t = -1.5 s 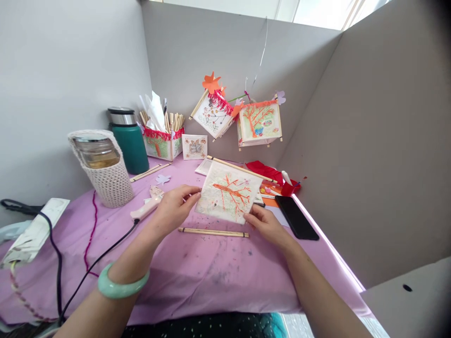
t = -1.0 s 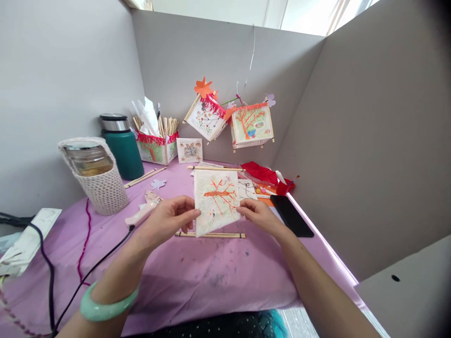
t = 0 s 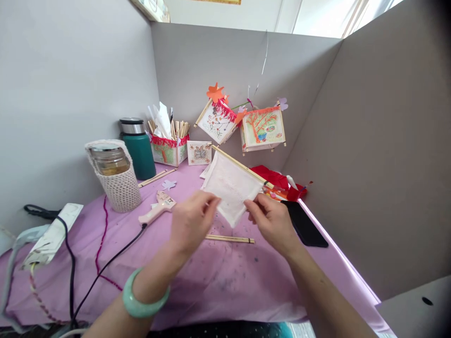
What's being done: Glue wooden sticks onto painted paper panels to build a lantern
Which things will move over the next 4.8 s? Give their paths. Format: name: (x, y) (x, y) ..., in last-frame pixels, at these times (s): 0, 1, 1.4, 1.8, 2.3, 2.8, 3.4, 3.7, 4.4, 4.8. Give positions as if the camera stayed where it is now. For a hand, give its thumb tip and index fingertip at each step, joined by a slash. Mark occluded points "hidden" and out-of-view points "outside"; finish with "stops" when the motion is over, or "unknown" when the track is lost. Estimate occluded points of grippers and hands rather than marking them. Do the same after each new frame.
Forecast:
paper panel with orange tree painting and attached stick: (233, 187) (228, 210) (227, 214) (226, 214) (224, 213) (223, 213) (224, 214) (225, 216) stops
left hand: (216, 200)/(215, 202) (204, 220)/(201, 228) (204, 223)/(201, 231) (202, 224)/(199, 228) (202, 228)/(201, 231) (202, 229)/(205, 226) (201, 230)/(206, 222) (200, 233)/(207, 225) (200, 237)/(205, 227) (202, 233)/(205, 230)
right hand: (247, 202)/(252, 214) (253, 222)/(258, 230) (253, 223)/(258, 232) (251, 227)/(256, 234) (248, 229)/(254, 233) (247, 229)/(254, 233) (247, 230)/(252, 235) (246, 235)/(245, 236) (246, 239)/(242, 234) (245, 239)/(237, 231)

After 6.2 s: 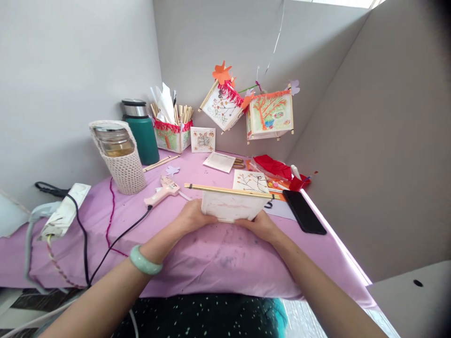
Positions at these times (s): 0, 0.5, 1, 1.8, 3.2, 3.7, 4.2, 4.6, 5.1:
paper panel with orange tree painting and attached stick: (231, 206) (231, 203) (233, 203) (224, 189) (228, 183) stops
bound pair of wooden sticks: (223, 221) (223, 220) (224, 219) (204, 195) (204, 174) (204, 164) (203, 165) (201, 175) (202, 175)
left hand: (215, 220)/(216, 208) (216, 218)/(215, 211) (203, 213)/(203, 213) (210, 178)/(209, 162) (206, 172)/(203, 176) (208, 158)/(211, 162) (206, 160)/(209, 162) (203, 183)/(200, 191) (200, 190)/(198, 193)
right hand: (236, 221)/(233, 205) (236, 221)/(232, 205) (239, 216)/(235, 206) (250, 196)/(250, 198) (243, 194)/(246, 199) (243, 193)/(246, 199) (242, 194)/(245, 200) stops

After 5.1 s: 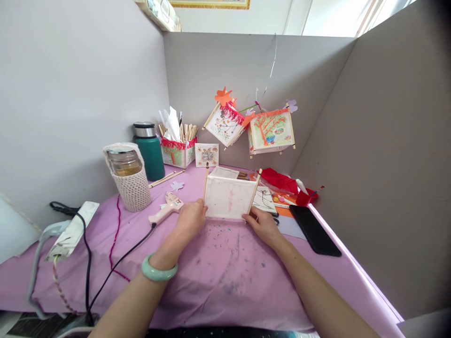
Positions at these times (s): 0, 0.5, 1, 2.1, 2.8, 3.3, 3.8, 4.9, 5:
paper panel with orange tree painting and attached stick: (230, 198) (229, 200) (229, 198) (234, 199) (232, 198) (210, 173) (232, 192) (236, 216) (235, 220)
bound pair of wooden sticks: (206, 192) (204, 193) (205, 192) (210, 186) (210, 191) (189, 179) (206, 184) (214, 217) (214, 222)
left hand: (204, 207)/(202, 210) (206, 212)/(201, 217) (206, 209)/(202, 214) (215, 177)/(218, 177) (215, 187)/(214, 193) (195, 179)/(196, 183) (209, 185)/(212, 187) (220, 209)/(218, 219) (215, 210)/(213, 220)
right hand: (245, 214)/(250, 221) (244, 217)/(249, 222) (245, 214)/(249, 220) (260, 182)/(255, 185) (256, 192)/(254, 199) (271, 195)/(269, 197) (252, 198)/(249, 203) (251, 203)/(253, 213) (250, 205)/(251, 213)

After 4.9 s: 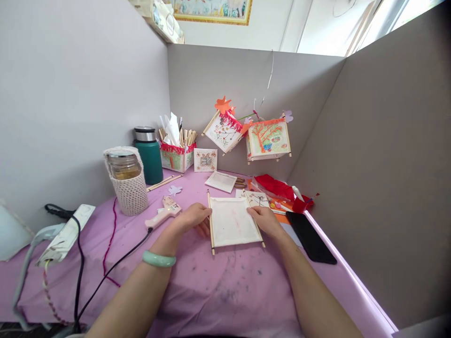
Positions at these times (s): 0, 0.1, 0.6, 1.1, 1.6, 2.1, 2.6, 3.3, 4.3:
paper panel with orange tree painting and attached stick: (234, 222) (233, 226) (231, 229) stops
bound pair of wooden sticks: (211, 223) (211, 227) (208, 232) stops
pink hot glue gun: (165, 212) (165, 212) (167, 211) (173, 201) (184, 216) (186, 220) (188, 218) (193, 218) (193, 220)
left hand: (217, 214)/(216, 224) (213, 215)/(211, 226) (165, 221)/(156, 217) (173, 210)/(178, 207) (192, 220)/(186, 231) (194, 222)/(190, 232) (194, 218)/(195, 225) (199, 216)/(200, 224) (199, 216)/(199, 228)
right hand: (249, 209)/(250, 219) (248, 211)/(248, 219) (247, 214)/(246, 216) (219, 227)/(211, 222) (213, 223)/(215, 232) stops

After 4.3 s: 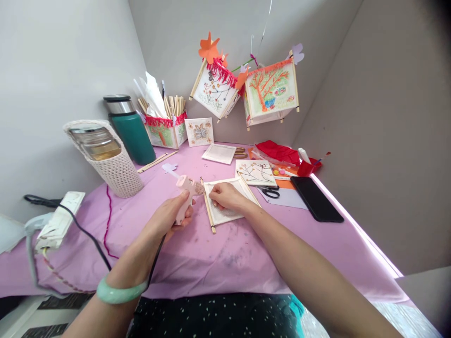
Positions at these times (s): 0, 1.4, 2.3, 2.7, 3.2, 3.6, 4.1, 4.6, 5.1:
pink hot glue gun: (185, 195) (186, 204) (185, 215) (185, 219) (184, 224) (183, 227) (184, 230) stops
left hand: (192, 191)/(195, 203) (193, 200)/(197, 213) (192, 211)/(197, 225) (191, 216)/(195, 230) (188, 220)/(187, 241) (188, 225)/(188, 246) (190, 228)/(190, 249) (189, 231)/(185, 253) (188, 230)/(189, 250)

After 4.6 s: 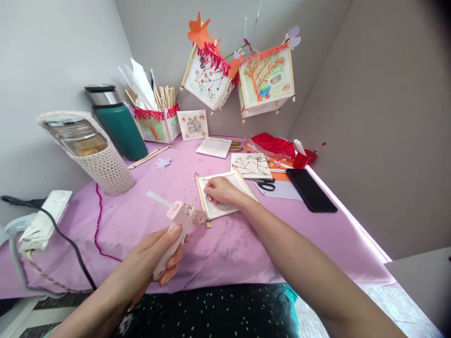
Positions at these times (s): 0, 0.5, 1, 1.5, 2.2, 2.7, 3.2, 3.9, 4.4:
pink hot glue gun: (178, 227) (178, 227) (174, 208) (179, 182) (182, 182) (181, 182) (171, 179) (151, 188) (151, 188)
left hand: (183, 227)/(180, 250) (182, 226)/(184, 246) (178, 206)/(181, 223) (186, 179)/(189, 190) (189, 178)/(192, 191) (185, 177)/(191, 189) (176, 184)/(173, 184) (194, 188)/(191, 194) (199, 189)/(198, 191)
right hand: (209, 192)/(208, 199) (208, 192)/(208, 199) (209, 192)/(209, 200) (209, 192)/(208, 199) (209, 192)/(208, 199) (209, 192)/(208, 199) (208, 192)/(209, 199) (251, 179)/(256, 186) (245, 184)/(249, 191)

